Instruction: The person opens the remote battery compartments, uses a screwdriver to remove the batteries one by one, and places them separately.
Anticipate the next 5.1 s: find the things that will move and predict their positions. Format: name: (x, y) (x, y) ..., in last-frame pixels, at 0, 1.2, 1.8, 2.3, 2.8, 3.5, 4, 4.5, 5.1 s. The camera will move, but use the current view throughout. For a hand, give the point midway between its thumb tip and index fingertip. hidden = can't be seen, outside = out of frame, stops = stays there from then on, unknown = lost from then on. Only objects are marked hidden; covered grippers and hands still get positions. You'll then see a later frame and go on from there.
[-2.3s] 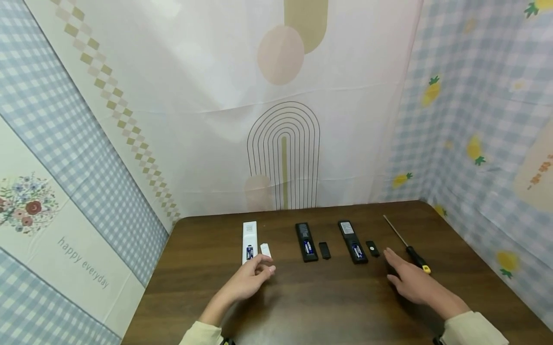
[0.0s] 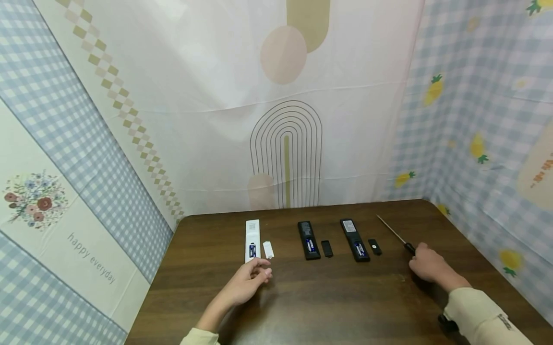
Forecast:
screwdriver with black and yellow handle: (404, 242) (337, 250) (317, 254) (309, 249) (302, 252) (307, 258) (310, 261) (322, 258) (332, 258)
left hand: (273, 268) (289, 260) (291, 239) (282, 240) (271, 245) (278, 246) (277, 250) (252, 245) (245, 245)
right hand: (418, 252) (353, 261) (335, 262) (330, 256) (322, 257) (319, 267) (325, 271) (335, 268) (346, 268)

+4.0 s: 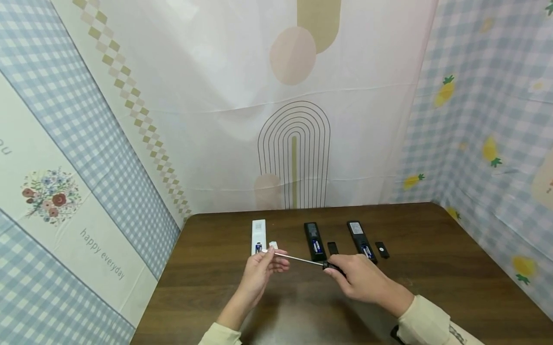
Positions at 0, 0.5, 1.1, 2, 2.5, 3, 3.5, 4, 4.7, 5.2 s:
screwdriver with black and yellow handle: (316, 263) (328, 260) (339, 260) (342, 262) (342, 264) (344, 264) (338, 268) (322, 264) (309, 258) (299, 253)
white remote control: (258, 241) (258, 241) (258, 241) (259, 242) (258, 241) (257, 239) (262, 238) (270, 237) (264, 234) (257, 231)
blue and silver battery: (260, 248) (260, 248) (260, 248) (261, 251) (260, 250) (259, 248) (268, 249) (276, 250) (271, 246) (263, 242)
blue and silver battery: (257, 248) (257, 248) (257, 248) (258, 251) (258, 250) (256, 249) (265, 250) (273, 251) (267, 247) (261, 243)
left hand: (283, 250) (258, 245) (251, 245) (261, 244) (260, 243) (261, 238) (266, 238) (272, 237) (266, 233) (260, 231)
right hand: (331, 272) (342, 270) (352, 270) (354, 272) (356, 274) (357, 273) (351, 277) (330, 269) (316, 265) (307, 258)

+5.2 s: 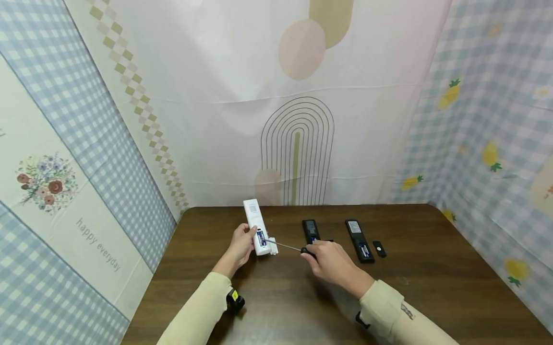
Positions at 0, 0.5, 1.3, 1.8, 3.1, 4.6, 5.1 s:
white remote control: (257, 227) (256, 224) (253, 222) (253, 219) stops
blue and silver battery: (263, 239) (262, 234) (260, 233) (260, 231) (265, 270) stops
blue and silver battery: (260, 240) (259, 235) (257, 233) (257, 231) (262, 228) (260, 231) (259, 231)

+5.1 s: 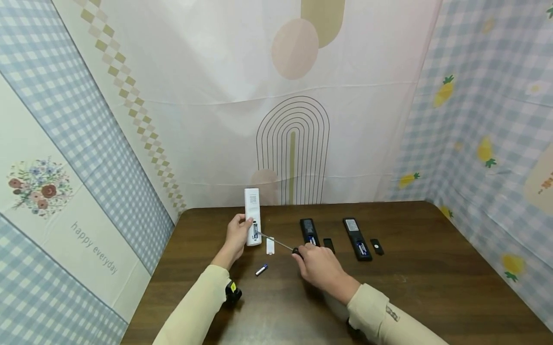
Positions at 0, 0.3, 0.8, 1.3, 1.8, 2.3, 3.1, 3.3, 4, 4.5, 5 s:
screwdriver with black and yellow handle: (293, 249) (291, 250) (289, 249) (292, 247) (292, 247) (290, 250) (294, 250) (297, 249) (318, 251) (326, 253) (326, 253)
white remote control: (252, 217) (254, 217) (255, 218) (256, 219) (257, 220) (254, 220) (253, 220) (251, 222) (239, 235) (237, 240) (237, 240)
blue and silver battery: (255, 231) (255, 231) (256, 232) (257, 232) (255, 265) stops
left hand: (255, 218) (256, 218) (256, 220) (257, 219) (260, 220) (256, 220) (255, 221) (253, 221) (239, 232) (237, 238) (235, 240)
right hand: (299, 258) (297, 258) (296, 257) (299, 255) (297, 255) (296, 257) (299, 256) (302, 255) (323, 256) (330, 258) (331, 259)

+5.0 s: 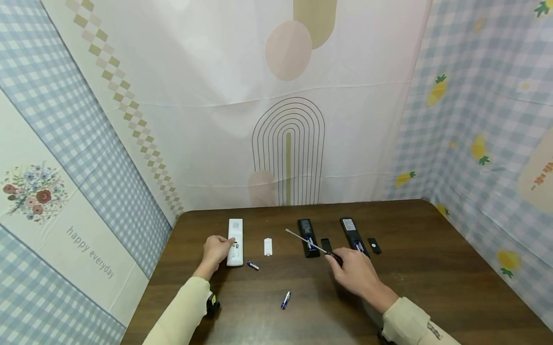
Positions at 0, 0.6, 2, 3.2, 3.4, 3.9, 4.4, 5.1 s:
screwdriver with black and yellow handle: (324, 251) (326, 253) (357, 255) (362, 261) (363, 262) (355, 262) (345, 259) (344, 259)
black remote control: (308, 238) (308, 238) (308, 238) (310, 238) (310, 238) (302, 236) (300, 234) (299, 230)
blue and silver battery: (312, 243) (312, 243) (312, 243) (314, 243) (313, 243) (301, 242) stops
left hand: (233, 241) (233, 242) (276, 231) (310, 229) (310, 228) (302, 228) (300, 224) (298, 222)
right hand: (329, 257) (331, 258) (363, 261) (368, 266) (370, 266) (360, 265) (350, 265) (349, 266)

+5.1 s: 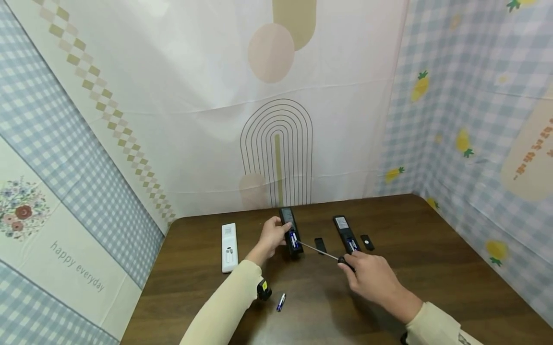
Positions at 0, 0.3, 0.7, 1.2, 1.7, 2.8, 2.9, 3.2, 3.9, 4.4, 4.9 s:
blue and silver battery: (296, 240) (296, 240) (294, 241) (294, 239) (292, 238) (293, 236) (292, 236) (291, 235) (291, 238) (326, 266) hidden
right hand: (342, 265) (338, 264) (337, 265) (338, 262) (336, 258) stops

